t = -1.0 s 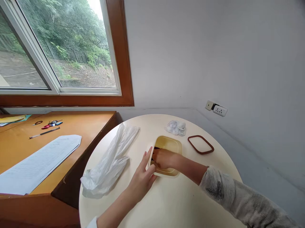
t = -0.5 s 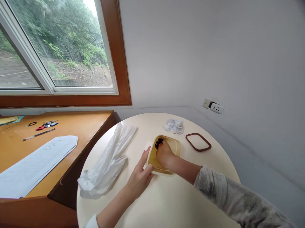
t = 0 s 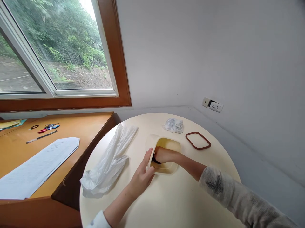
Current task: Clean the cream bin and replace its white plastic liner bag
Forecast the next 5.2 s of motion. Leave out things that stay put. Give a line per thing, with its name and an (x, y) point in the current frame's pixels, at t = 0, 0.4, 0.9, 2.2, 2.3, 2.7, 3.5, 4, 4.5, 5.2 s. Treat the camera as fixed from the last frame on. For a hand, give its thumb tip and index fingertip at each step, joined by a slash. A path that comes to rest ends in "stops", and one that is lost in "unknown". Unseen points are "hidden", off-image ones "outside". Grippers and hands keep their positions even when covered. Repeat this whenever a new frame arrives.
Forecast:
cream plastic bin: (164, 153) (163, 150) (167, 145) (165, 149) (164, 149) (164, 149) (163, 141) (164, 143) (164, 145) (166, 143)
purple cleaning cloth: (152, 155) (152, 155) (159, 155) hidden hidden (160, 156) (160, 152) (161, 158) (165, 157) (169, 156)
left hand: (151, 168)/(153, 175) (153, 163)/(154, 165) (155, 157)/(156, 152) (159, 160)/(159, 142) (160, 161)/(161, 144) (158, 159)/(158, 141) (158, 154)/(148, 137) (159, 155)/(150, 136) (161, 156)/(157, 140) (158, 157)/(154, 131)

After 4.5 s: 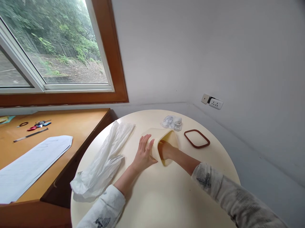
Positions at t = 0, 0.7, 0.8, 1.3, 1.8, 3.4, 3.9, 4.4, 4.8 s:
cream plastic bin: (162, 145) (164, 143) (164, 142) (161, 139) (162, 142) (158, 139) (154, 141) (154, 135) (152, 136)
purple cleaning cloth: (162, 158) (167, 157) (166, 157) (156, 152) (157, 149) (181, 134) (153, 122) (146, 150) (166, 148)
left hand: (158, 155)/(154, 140) (156, 158)/(151, 130) (155, 155)/(150, 131) (158, 148)/(146, 135) (158, 154)/(152, 137) (159, 153)/(143, 132) (158, 154)/(143, 132) (153, 152)/(140, 132) (154, 151)/(138, 130)
right hand: (155, 155)/(151, 149) (174, 159)/(166, 156) (172, 157)/(165, 156) (157, 155)/(152, 152) (157, 153)/(155, 154) (182, 134)/(177, 133) (154, 126)/(150, 119) (151, 148)/(140, 150) (172, 142)/(168, 146)

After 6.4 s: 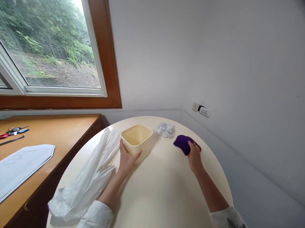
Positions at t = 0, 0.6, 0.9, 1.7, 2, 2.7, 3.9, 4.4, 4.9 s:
purple cleaning cloth: (183, 144) (182, 150) (181, 155) (161, 157) (145, 163) (146, 186) (159, 166) (150, 188) (152, 152)
brown bin rim ring: (194, 144) (190, 147) (187, 152) (157, 173) (158, 176) (154, 170) (151, 170) (149, 165) (152, 172)
left hand: (141, 152)/(122, 138) (137, 150)/(123, 140) (136, 155)/(131, 151) (149, 164)/(151, 159) (146, 161)/(150, 158) (143, 159)/(148, 156) (142, 156)/(140, 161) (138, 155)/(135, 163) (139, 156)/(145, 157)
right hand: (188, 141)/(183, 141) (186, 156)/(182, 146) (185, 162)/(180, 150) (164, 155)/(161, 152) (149, 163)/(145, 155) (152, 191)/(142, 188) (163, 170)/(156, 160) (159, 197)/(149, 177) (155, 154)/(154, 145)

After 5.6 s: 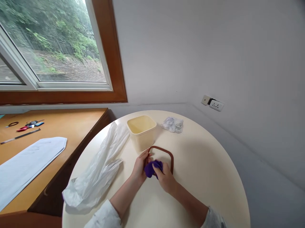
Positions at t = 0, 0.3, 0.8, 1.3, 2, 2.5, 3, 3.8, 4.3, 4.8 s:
purple cleaning cloth: (153, 168) (159, 178) (189, 157) (198, 153) (200, 156) stops
brown bin rim ring: (160, 162) (162, 162) (200, 152) (204, 158) stops
large white plastic liner bag: (96, 170) (96, 170) (96, 170) (96, 170) (96, 170) (97, 170) (110, 188) (155, 187) (156, 154) (153, 172)
left hand: (149, 152)/(151, 149) (150, 154)/(150, 149) (154, 154)/(156, 151) (154, 154)/(156, 152) (159, 164)/(159, 169) (118, 154)/(110, 139) (120, 169)/(126, 156) (134, 181)/(139, 156) (128, 169)/(132, 167) (142, 195)/(148, 191)
right hand: (154, 163)/(148, 165) (158, 180)/(157, 176) (191, 160)/(190, 159) (194, 144)/(193, 151) (202, 143)/(202, 138) (192, 144)/(193, 148) (160, 167)/(155, 161) unknown

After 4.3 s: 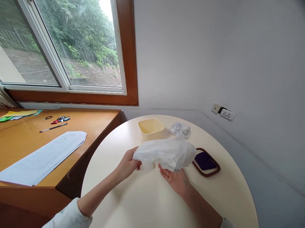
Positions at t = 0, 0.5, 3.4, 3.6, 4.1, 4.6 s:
large white plastic liner bag: (163, 154) (159, 169) (152, 122) (152, 120) (153, 123) (153, 137)
left hand: (138, 162)/(142, 161) (149, 185)/(154, 184) (147, 112)/(153, 116) (150, 113)/(154, 113) (142, 116)/(144, 115) (127, 122)/(131, 123)
right hand: (173, 160)/(165, 160) (166, 179)/(158, 164) (158, 122)/(153, 120) (158, 122)/(153, 120) (166, 117)/(165, 117) (182, 120)/(179, 122)

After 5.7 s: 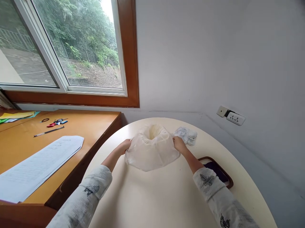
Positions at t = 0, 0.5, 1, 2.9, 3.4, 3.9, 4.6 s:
cream plastic bin: (152, 141) (152, 141) (152, 144) (168, 159) (170, 160) (169, 159) (162, 168)
large white plastic liner bag: (152, 148) (152, 146) (151, 150) (167, 164) (169, 166) (170, 164) (164, 186)
left hand: (139, 141)/(138, 142) (132, 135)/(128, 129) (146, 139)/(145, 130) (158, 149)/(165, 141) (158, 151)/(166, 141) (159, 147)/(166, 141) (150, 144)/(150, 137)
right hand: (170, 140)/(171, 139) (174, 139)/(175, 134) (166, 150)/(162, 142) (155, 152)/(151, 148) unknown

